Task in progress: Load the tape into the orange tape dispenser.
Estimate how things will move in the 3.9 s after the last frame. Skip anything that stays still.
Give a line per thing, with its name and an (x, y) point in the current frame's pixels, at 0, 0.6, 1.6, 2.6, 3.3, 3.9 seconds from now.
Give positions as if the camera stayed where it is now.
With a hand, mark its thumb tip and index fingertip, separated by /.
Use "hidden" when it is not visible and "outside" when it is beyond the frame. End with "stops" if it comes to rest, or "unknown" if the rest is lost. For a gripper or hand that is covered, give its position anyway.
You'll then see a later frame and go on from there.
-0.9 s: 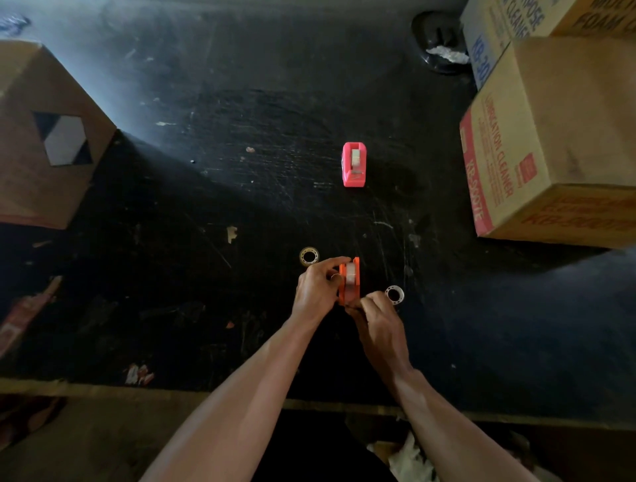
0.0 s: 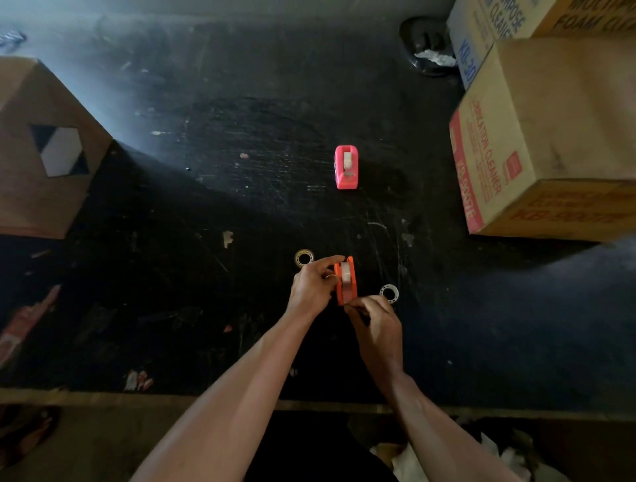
orange tape dispenser: (346, 280) (340, 271) (310, 166) stops
small yellowish tape roll: (304, 258) (304, 258) (304, 258) (304, 258) (307, 213) (310, 210)
small whitish tape roll: (390, 293) (390, 293) (390, 293) (390, 293) (349, 216) (349, 215)
left hand: (331, 276)/(339, 255) (287, 242)/(281, 225) (270, 262)/(256, 245) (318, 279)/(289, 248) (314, 217)/(304, 206) (323, 224)/(292, 196)
right hand: (347, 305)/(346, 310) (330, 287)/(349, 276) (295, 182)/(325, 174) (383, 313)/(409, 295) (343, 222)/(349, 210) (328, 243)/(362, 210)

